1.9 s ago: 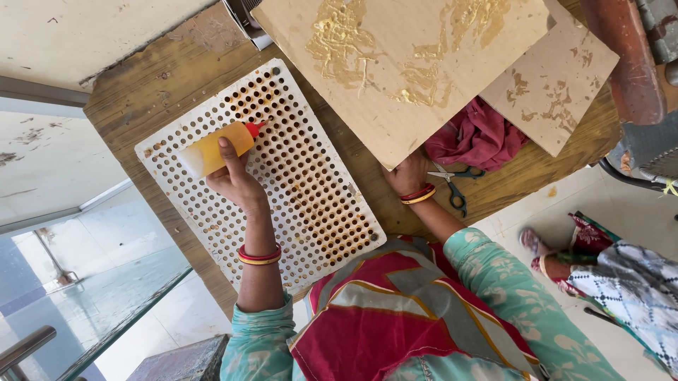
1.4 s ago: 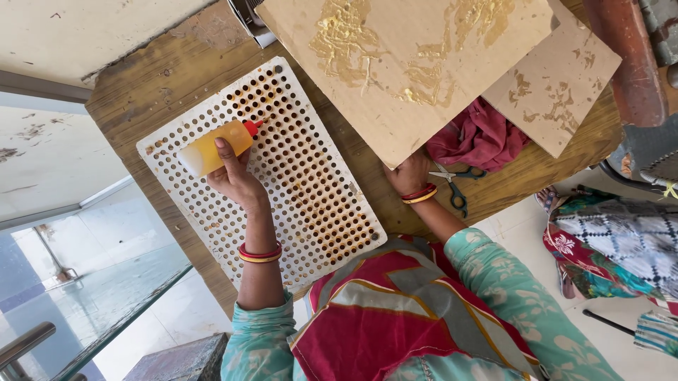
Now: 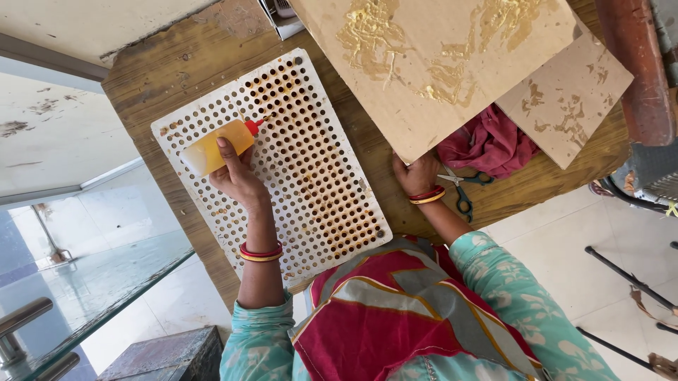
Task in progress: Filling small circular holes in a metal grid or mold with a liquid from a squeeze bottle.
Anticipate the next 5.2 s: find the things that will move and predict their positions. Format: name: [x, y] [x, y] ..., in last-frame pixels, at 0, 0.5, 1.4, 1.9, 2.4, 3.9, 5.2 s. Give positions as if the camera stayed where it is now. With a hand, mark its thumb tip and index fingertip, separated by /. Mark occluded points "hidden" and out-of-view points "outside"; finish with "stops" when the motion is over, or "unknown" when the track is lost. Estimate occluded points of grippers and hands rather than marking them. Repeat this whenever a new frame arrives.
squeeze bottle of yellow liquid with red nozzle: [221, 146] [222, 146] [215, 153] [218, 159] [221, 155] [229, 145] [242, 132]
left hand: [219, 144]/[231, 136] [222, 142]/[233, 135] [215, 149]/[228, 141] [215, 157]/[228, 149] [219, 153]/[233, 145] [230, 140]/[239, 132] [241, 128]/[250, 121]

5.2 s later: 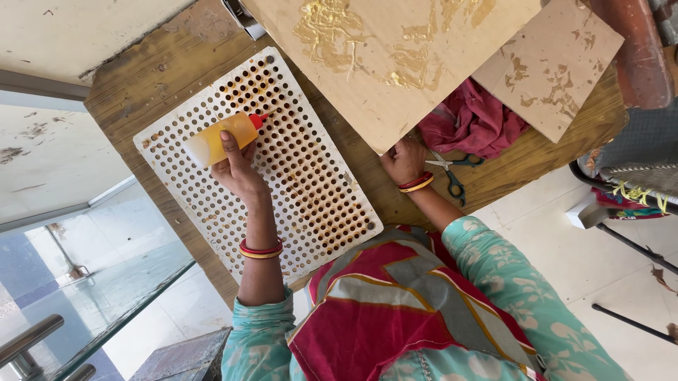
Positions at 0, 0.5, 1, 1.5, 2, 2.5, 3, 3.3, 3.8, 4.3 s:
squeeze bottle of yellow liquid with red nozzle: [225, 140] [226, 138] [232, 135] [233, 138] [236, 141] [231, 147] [231, 148] [225, 155] [223, 155] [219, 161]
left hand: [222, 137]/[232, 128] [226, 133]/[237, 125] [232, 131]/[241, 124] [235, 133]/[246, 127] [236, 137]/[248, 131] [232, 143]/[242, 136] [231, 145]/[241, 137] [226, 151]/[236, 141] [223, 154]/[234, 144] [219, 159]/[231, 149]

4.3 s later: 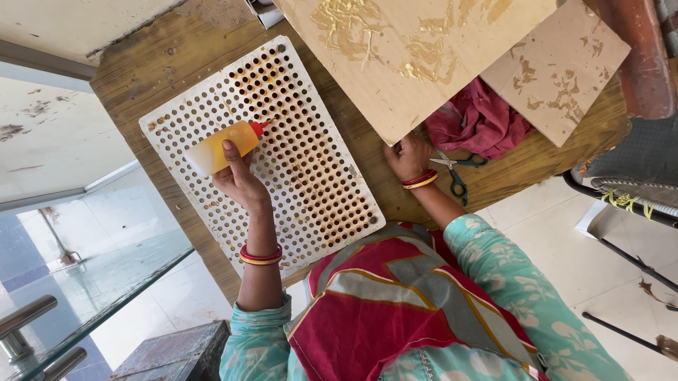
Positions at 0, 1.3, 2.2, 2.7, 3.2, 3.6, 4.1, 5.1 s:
squeeze bottle of yellow liquid with red nozzle: [225, 148] [217, 157] [210, 165] [215, 168] [216, 170] [218, 173] [220, 176] [220, 160]
left hand: [225, 146]/[236, 137] [215, 158]/[228, 148] [208, 167]/[221, 153] [213, 168]/[225, 157] [212, 171]/[223, 158] [215, 173]/[228, 162] [214, 177]/[226, 165] [216, 161]/[231, 151]

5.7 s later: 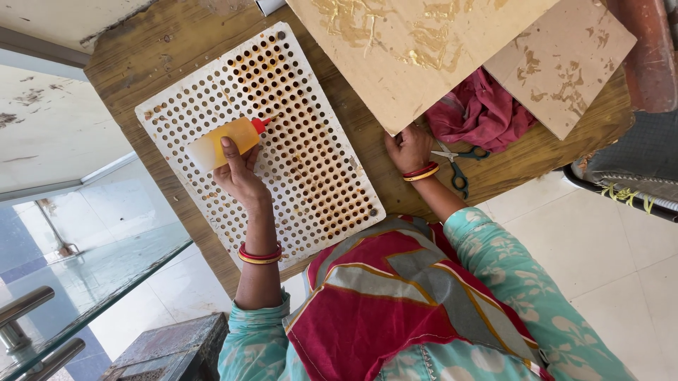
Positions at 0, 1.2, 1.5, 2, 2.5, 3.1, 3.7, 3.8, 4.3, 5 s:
squeeze bottle of yellow liquid with red nozzle: [226, 144] [231, 137] [232, 136] [239, 130] [240, 127] [246, 123] [251, 129] [253, 127] [254, 127] [245, 136]
left hand: [222, 142]/[235, 133] [228, 137]/[239, 129] [232, 133]/[242, 125] [236, 128]/[247, 121] [239, 125]/[248, 117] [244, 122]/[253, 113] [250, 127]/[258, 119] [252, 126]/[259, 118] [255, 125]/[263, 119] [243, 136]/[252, 127]

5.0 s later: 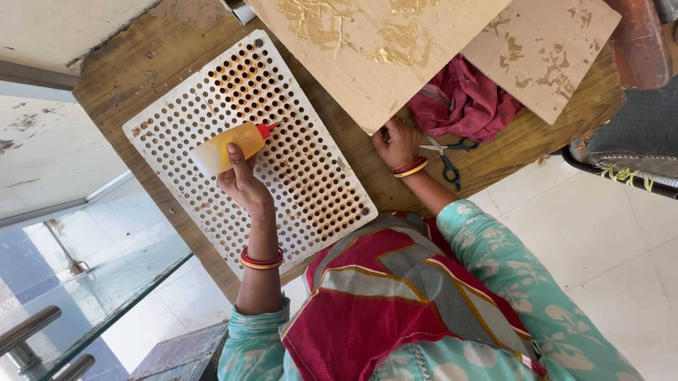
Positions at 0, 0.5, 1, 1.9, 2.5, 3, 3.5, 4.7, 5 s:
squeeze bottle of yellow liquid with red nozzle: [232, 148] [225, 156] [222, 159] [218, 165] [211, 174] [213, 174] [210, 188] stops
left hand: [229, 149]/[238, 139] [223, 156]/[232, 144] [220, 159]/[230, 149] [215, 166]/[226, 155] [207, 176]/[221, 164] [211, 173]/[223, 162] [205, 190]/[218, 176] stops

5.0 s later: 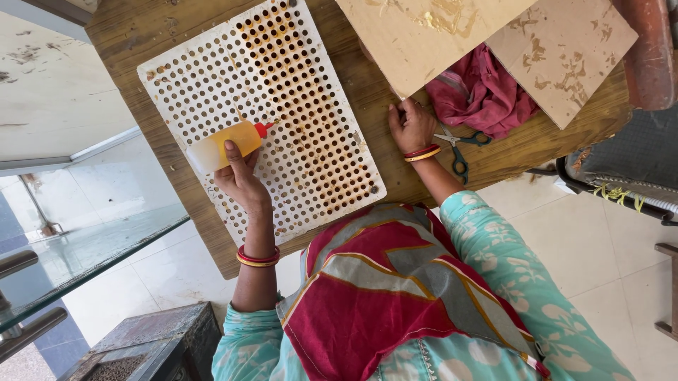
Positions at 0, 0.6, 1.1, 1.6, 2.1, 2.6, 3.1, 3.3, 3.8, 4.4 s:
squeeze bottle of yellow liquid with red nozzle: [228, 147] [231, 154] [233, 158] [234, 159] [238, 167] [238, 167] [241, 173] [241, 173] [244, 174] [249, 174]
left hand: [225, 146]/[236, 138] [227, 153]/[237, 144] [230, 158]/[241, 149] [231, 159]/[241, 149] [235, 167]/[245, 156] [236, 167]/[245, 156] [239, 174]/[250, 163] [238, 174]/[251, 163] [243, 174]/[255, 165] [248, 175]/[258, 165]
right hand: [391, 105]/[399, 108] [390, 106]/[393, 84] [391, 105]/[392, 85] [391, 105]/[392, 86] [391, 105]/[392, 84] [391, 107]/[391, 85] [392, 110]/[392, 90] [391, 111]/[392, 91] [391, 126]/[392, 105] [390, 133]/[392, 112]

